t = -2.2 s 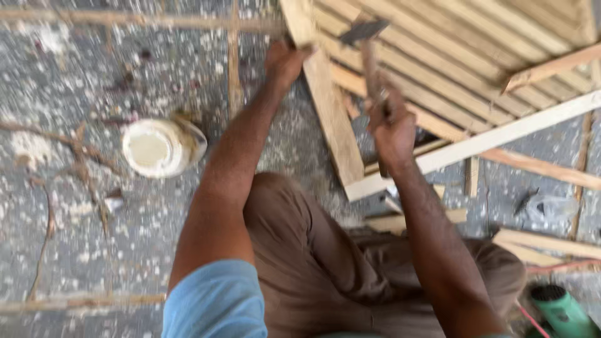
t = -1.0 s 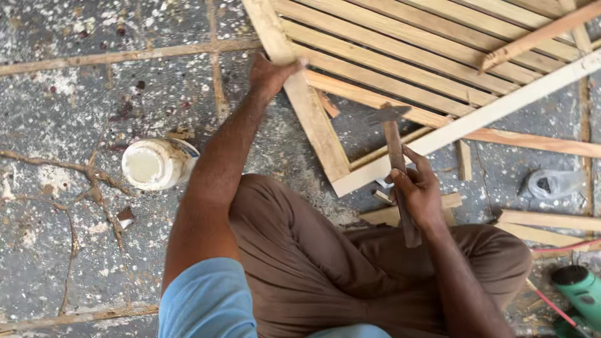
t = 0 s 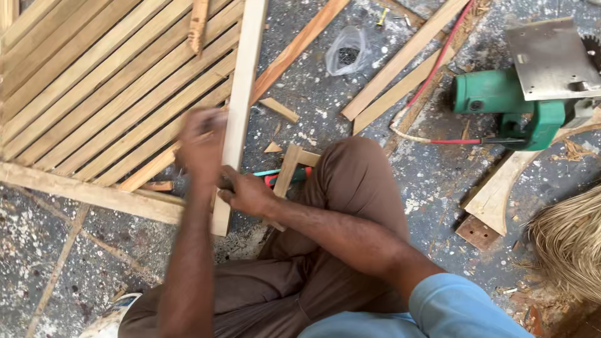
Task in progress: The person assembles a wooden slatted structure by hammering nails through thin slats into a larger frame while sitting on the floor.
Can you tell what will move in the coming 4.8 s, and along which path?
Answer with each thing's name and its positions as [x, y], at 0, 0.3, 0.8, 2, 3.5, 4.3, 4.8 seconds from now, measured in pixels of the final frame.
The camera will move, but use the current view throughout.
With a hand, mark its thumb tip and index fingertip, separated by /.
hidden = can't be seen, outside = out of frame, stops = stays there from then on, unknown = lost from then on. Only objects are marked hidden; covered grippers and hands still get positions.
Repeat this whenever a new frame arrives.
hammer with wooden handle: [228, 180] [205, 168] [189, 184] [210, 170] [211, 176] [121, 174] [96, 176]
left hand: [224, 120]/[220, 115] [338, 80]/[336, 79] [329, 97]/[323, 94] [95, 172]/[91, 172] [103, 176]/[99, 175] [107, 173]/[80, 167] [107, 170]/[74, 165]
right hand: [222, 196]/[222, 182] [219, 195]/[215, 170] [221, 198]/[217, 173] [213, 184]/[210, 158] [214, 189]/[212, 162] [145, 186]/[128, 167] [123, 185]/[97, 171]

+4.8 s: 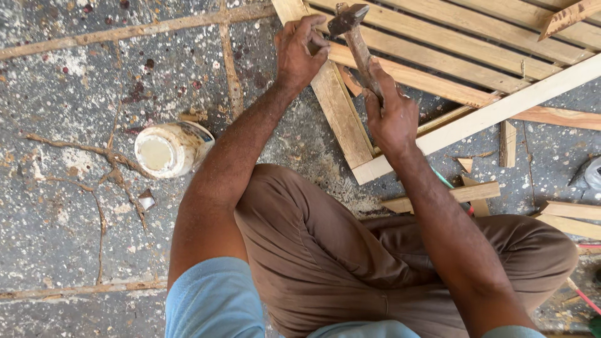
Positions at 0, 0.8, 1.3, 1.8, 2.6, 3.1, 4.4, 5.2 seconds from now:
hammer with wooden handle: [363, 61] [365, 44] [354, 36] [380, 43] [354, 42] [353, 31] [358, 24] [355, 52]
left hand: [328, 48]/[324, 19] [317, 34]/[312, 12] [305, 28]/[297, 41] [320, 62]/[315, 42] [325, 59]/[326, 46] [325, 60]/[328, 45] [315, 33]/[299, 35] [319, 32]/[307, 33]
right hand: [366, 90]/[375, 60] [372, 78]/[379, 46] [367, 71]/[370, 40] [383, 78]/[395, 45] [369, 68]/[366, 39] [367, 54]/[361, 21] [379, 49]/[377, 29] [373, 72]/[367, 51]

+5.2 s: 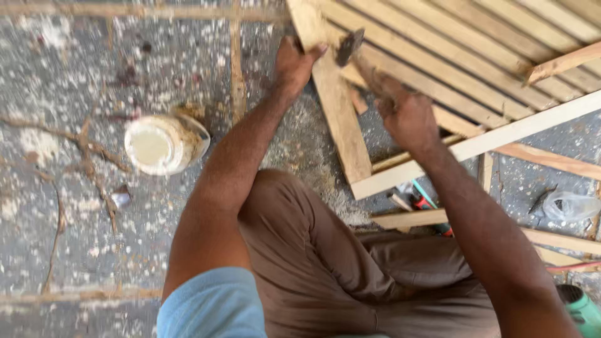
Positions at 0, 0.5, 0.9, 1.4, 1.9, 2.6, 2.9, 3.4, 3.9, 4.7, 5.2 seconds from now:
hammer with wooden handle: [368, 73] [388, 62] [366, 79] [376, 69] [364, 82] [374, 63] [374, 67] [437, 146] [539, 237] [523, 224] [517, 231]
left hand: [325, 46]/[311, 44] [323, 44]/[307, 44] [324, 40]/[307, 38] [321, 42]/[305, 39] [322, 45]/[306, 41] [321, 38]/[306, 34] [318, 42]/[307, 38] [320, 44]/[297, 41] [329, 67]/[318, 46] [395, 101]/[380, 105] [390, 73]/[372, 92]
right hand: [381, 94]/[379, 74] [385, 96]/[393, 72] [372, 100]/[380, 75] [377, 101]/[385, 77] [375, 106]/[378, 81] [382, 92]/[386, 67] [379, 99]/[386, 72] [428, 165]/[444, 135] [541, 226]/[561, 225] [524, 220]/[547, 246] [525, 183]/[562, 173]

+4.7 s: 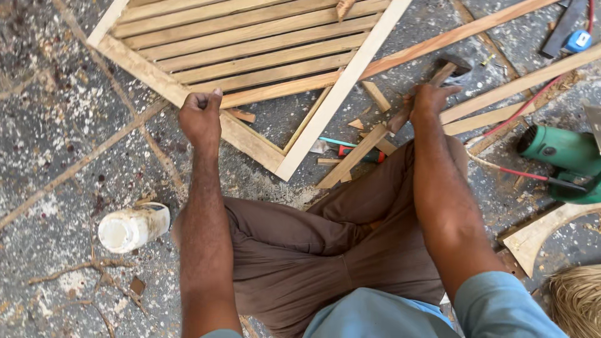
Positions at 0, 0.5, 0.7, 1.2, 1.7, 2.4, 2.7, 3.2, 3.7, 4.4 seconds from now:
hammer with wooden handle: [424, 92] [412, 102] stops
reddish wooden slat with angled end: [346, 8] [346, 8] [346, 8] [351, 2] [346, 56] [358, 77] [353, 83] [359, 78] [355, 83] [331, 93]
left hand: [217, 92]/[213, 101] [193, 80]/[195, 98] [199, 78]/[197, 95] [213, 85]/[208, 91] [305, 127]/[304, 114] [323, 150]/[324, 144] [322, 148]/[320, 144] [312, 139]/[318, 137] [320, 144]/[319, 144] [292, 122]/[299, 130]
right hand: [420, 89]/[459, 92] [380, 65]/[392, 39] [350, 41]/[360, 16] [338, 8]/[357, 1] [328, 107]/[323, 102] [336, 133]/[331, 126] [336, 132]/[329, 125] [344, 126]/[338, 120] [332, 131]/[328, 125] [333, 136]/[317, 123]

